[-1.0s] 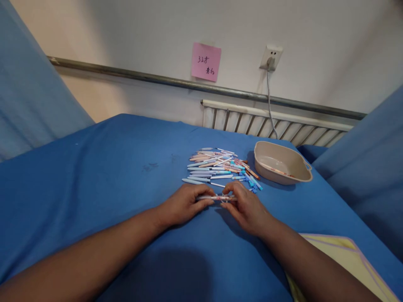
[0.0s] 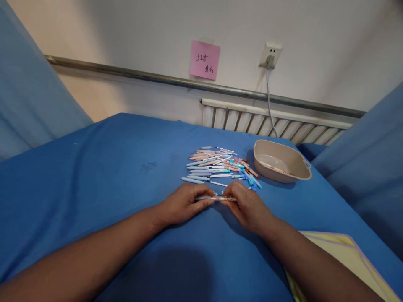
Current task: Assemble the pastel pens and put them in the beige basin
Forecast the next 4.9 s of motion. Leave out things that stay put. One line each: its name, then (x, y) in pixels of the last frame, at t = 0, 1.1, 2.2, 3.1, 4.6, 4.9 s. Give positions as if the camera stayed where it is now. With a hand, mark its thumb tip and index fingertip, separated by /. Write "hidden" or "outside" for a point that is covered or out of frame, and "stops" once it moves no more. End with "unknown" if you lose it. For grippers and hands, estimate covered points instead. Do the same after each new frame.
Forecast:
pastel pink pen: (217, 198) (217, 198) (219, 198) (218, 183) (274, 167) (274, 167)
left hand: (214, 202)/(217, 201) (215, 203)/(217, 200) (214, 202)/(217, 199) (210, 191)/(209, 194) (244, 152)/(240, 157) (195, 180)/(195, 180)
right hand: (224, 203)/(224, 200) (224, 201)/(225, 202) (228, 200)/(226, 200) (223, 186)/(225, 178) (232, 182)/(226, 180) (236, 180)/(232, 179)

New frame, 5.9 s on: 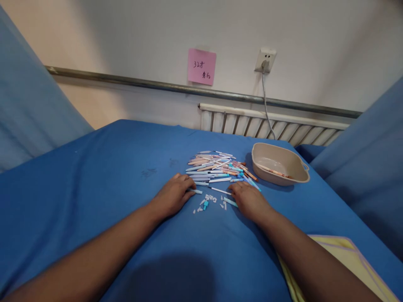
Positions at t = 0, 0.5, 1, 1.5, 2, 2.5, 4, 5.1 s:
white ink refill: (221, 191) (226, 187) (226, 182) (226, 181) (227, 179) (227, 179) (228, 178) (234, 170)
left hand: (196, 192)/(196, 191) (195, 187)/(199, 184) (197, 186)/(199, 184) (200, 184)/(200, 181) (201, 182)/(201, 181) (201, 176)/(201, 173) (200, 180)/(200, 179) (201, 181)/(203, 180)
right hand: (234, 194)/(229, 192) (234, 195)/(230, 193) (233, 190)/(232, 192) (232, 190)/(231, 192) (234, 188)/(232, 190) (233, 188)/(232, 190) (233, 187)/(231, 188) (241, 175)/(238, 179)

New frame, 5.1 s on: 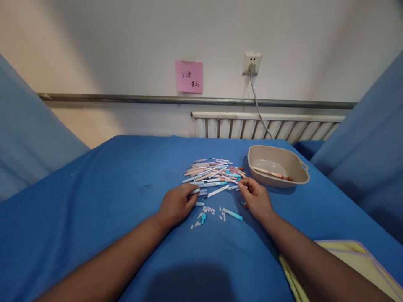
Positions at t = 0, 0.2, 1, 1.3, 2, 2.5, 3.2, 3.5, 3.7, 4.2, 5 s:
white ink refill: (230, 179) (231, 179) (233, 177) (231, 185) (227, 192) (226, 192) (221, 201) (223, 196) (227, 192) stops
pale blue pen barrel: (195, 192) (202, 189) (200, 175) (188, 184) (193, 188) (194, 190) (199, 195) (196, 194) (199, 198) stops
left hand: (197, 194)/(200, 192) (204, 190)/(205, 190) (208, 179)/(207, 181) (201, 189)/(199, 189) (205, 188)/(204, 198) (208, 191)/(205, 199) (213, 198)/(209, 207) (199, 181)/(209, 190) (200, 187)/(208, 189) (201, 190)/(204, 187) (203, 189)/(202, 187)
right hand: (238, 183)/(237, 187) (239, 183)/(237, 186) (242, 181)/(239, 182) (238, 186)/(236, 188) (234, 193)/(233, 195) (234, 194)/(232, 195) (228, 200)/(227, 207) (230, 196)/(230, 202) (233, 194)/(232, 199) stops

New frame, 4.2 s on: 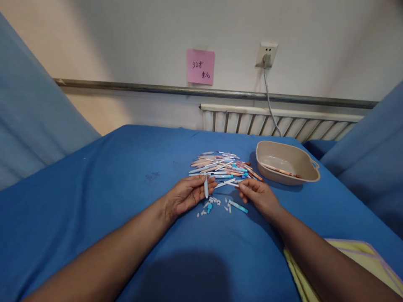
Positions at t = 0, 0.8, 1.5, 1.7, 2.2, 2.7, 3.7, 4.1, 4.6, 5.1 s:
white ink refill: (232, 185) (233, 182) (232, 187) (227, 192) (230, 198) (231, 200) (231, 199) (220, 181) (218, 179) (227, 189)
pale blue pen barrel: (206, 187) (204, 187) (208, 185) (207, 191) (218, 197) hidden hidden (212, 190) (208, 197) (215, 194)
teal upper pen barrel: (238, 206) (238, 206) (238, 206) (238, 206) hidden hidden hidden (235, 203) (236, 191) (246, 186)
left hand: (207, 179)/(210, 177) (210, 179)/(209, 177) (214, 187)/(217, 185) (217, 193)/(221, 190) (226, 200)/(227, 194) (229, 205)/(238, 200) (225, 200)/(233, 200) (220, 186)/(222, 182) (218, 184)/(218, 186) (225, 194)/(223, 193)
right hand: (239, 185)/(239, 191) (240, 184)/(241, 190) (238, 188)/(238, 192) (235, 193)/(233, 196) (229, 200)/(225, 193) (221, 213)/(226, 183) (238, 211)/(230, 187) (239, 206)/(237, 202) (238, 193)/(238, 190) (245, 181)/(245, 188)

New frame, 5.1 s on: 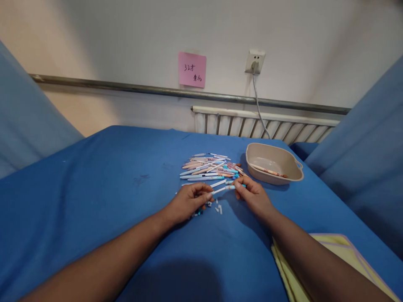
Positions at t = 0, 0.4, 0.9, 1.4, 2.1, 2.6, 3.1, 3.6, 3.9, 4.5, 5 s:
pale blue pen barrel: (205, 196) (210, 201) (211, 203) (211, 202) (212, 205) (212, 205) (213, 204) (213, 196) (209, 195) (188, 172) (193, 173)
teal upper pen barrel: (236, 187) (228, 197) (229, 200) (229, 201) (227, 205) (229, 204) (230, 203) (226, 195) (218, 194) (188, 159) (197, 165)
small turquoise pen cap: (200, 210) (200, 210) (200, 210) (200, 210) (200, 210) (200, 210) (200, 210) (200, 210) (200, 210) (200, 210) (209, 208)
left hand: (215, 196)/(214, 195) (218, 203)/(219, 202) (216, 206)/(222, 202) (217, 207)/(222, 199) (217, 210)/(222, 199) (218, 210)/(222, 201) (217, 210)/(222, 200) (212, 199)/(215, 200) (211, 197)/(214, 196) (195, 173)/(195, 169) (195, 172)/(201, 176)
right hand: (235, 182)/(235, 189) (225, 200)/(223, 200) (222, 202)/(224, 200) (222, 205)/(223, 200) (221, 204)/(224, 213) (221, 204)/(222, 211) (222, 204)/(223, 208) (234, 183)/(230, 190) (238, 178)/(234, 184) (247, 173)/(247, 178) (211, 223)/(193, 216)

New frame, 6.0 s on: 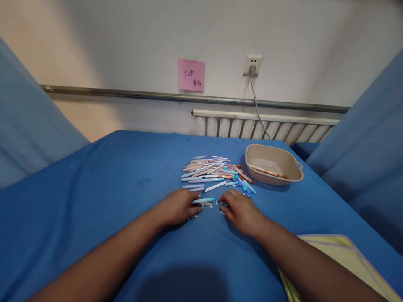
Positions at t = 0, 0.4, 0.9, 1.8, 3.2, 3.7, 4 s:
pale blue pen barrel: (196, 201) (199, 195) (205, 196) (207, 197) (210, 201) (208, 193) (209, 194)
teal upper pen barrel: (207, 200) (208, 185) (211, 186) (217, 193) (220, 197) (215, 188) (217, 188)
small turquoise pen cap: (222, 206) hidden hidden (225, 205) (225, 205) (222, 204) (223, 197)
left hand: (200, 209)/(196, 211) (211, 200)/(204, 208) (216, 201)/(210, 211) (214, 199)/(212, 212) (217, 202)/(216, 212) (214, 194)/(213, 203) (214, 195)/(209, 208)
right hand: (223, 208)/(220, 205) (218, 204)/(214, 196) (214, 207)/(215, 202) (230, 191)/(222, 189) (228, 189)/(228, 194) (227, 207)/(223, 206) (226, 200)/(220, 195)

